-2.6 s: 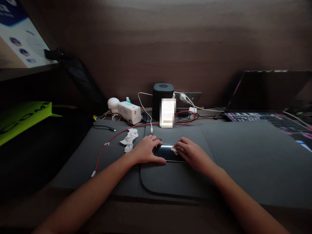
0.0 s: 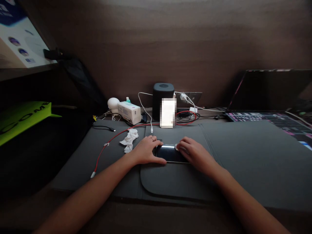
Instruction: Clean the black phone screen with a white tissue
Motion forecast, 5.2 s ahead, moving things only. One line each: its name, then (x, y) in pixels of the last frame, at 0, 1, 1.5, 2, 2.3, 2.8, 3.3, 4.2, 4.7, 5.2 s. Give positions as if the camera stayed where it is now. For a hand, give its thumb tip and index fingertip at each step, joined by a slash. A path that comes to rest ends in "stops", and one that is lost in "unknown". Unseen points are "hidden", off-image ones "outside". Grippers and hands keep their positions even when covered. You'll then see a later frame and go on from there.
crumpled white tissue: (176, 148) (179, 155) (173, 151) (174, 151) (168, 152) (173, 149) (165, 154) (175, 148) (169, 151) (175, 149)
right hand: (178, 149)/(176, 153) (183, 160)/(177, 157) (175, 155)/(173, 156) (174, 153)/(172, 155) (169, 154)/(169, 156) (173, 150)/(173, 153) (171, 154)/(170, 156) (175, 151)/(174, 154) stops

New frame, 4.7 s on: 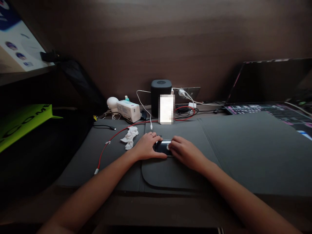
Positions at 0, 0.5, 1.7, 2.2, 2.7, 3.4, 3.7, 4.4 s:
crumpled white tissue: (169, 146) (174, 143) (165, 148) (174, 145) (168, 151) (174, 147) (178, 145) (176, 143)

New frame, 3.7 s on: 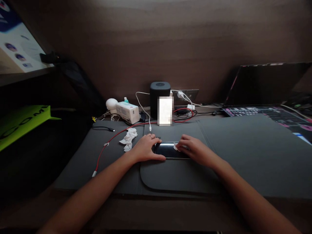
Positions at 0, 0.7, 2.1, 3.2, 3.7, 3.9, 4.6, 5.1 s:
crumpled white tissue: (176, 147) (174, 145) (173, 145) (173, 144) (173, 143) (170, 144) (168, 148) (174, 144)

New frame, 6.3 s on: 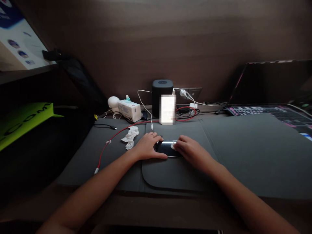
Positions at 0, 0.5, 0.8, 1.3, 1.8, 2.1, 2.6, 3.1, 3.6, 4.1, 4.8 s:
crumpled white tissue: (173, 146) (165, 146) (165, 141) (164, 145) (172, 143) (168, 147) (171, 147) (170, 152) (180, 145) (172, 151) (167, 149)
right hand: (175, 146)/(175, 150) (166, 160)/(162, 154) (164, 161)/(160, 149) (165, 160)/(161, 153) (171, 150)/(168, 149) (170, 154)/(166, 153) (174, 150)/(167, 149) (175, 152)/(172, 154) (180, 146)/(180, 150) (177, 153)/(175, 154) (173, 152)/(170, 153)

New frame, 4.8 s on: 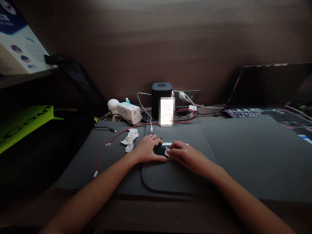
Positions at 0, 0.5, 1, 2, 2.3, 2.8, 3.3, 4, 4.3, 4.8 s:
crumpled white tissue: (167, 152) (167, 152) (165, 146) (165, 148) (167, 147) (162, 147) (161, 146) (165, 146) (178, 148) (171, 150)
right hand: (173, 155)/(169, 155) (170, 159)/(164, 157) (169, 164)/(162, 152) (168, 165)/(161, 153) (168, 162)/(162, 153) (165, 168)/(159, 156) (162, 163)/(158, 152) (165, 159)/(163, 154) (179, 153)/(175, 154) (175, 150)/(176, 154)

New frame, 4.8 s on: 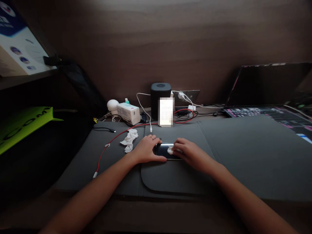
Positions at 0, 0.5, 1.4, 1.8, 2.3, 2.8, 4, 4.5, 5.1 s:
crumpled white tissue: (171, 150) (178, 147) (171, 150) (175, 148) (172, 156) (170, 151) (179, 151) (171, 155) (171, 155)

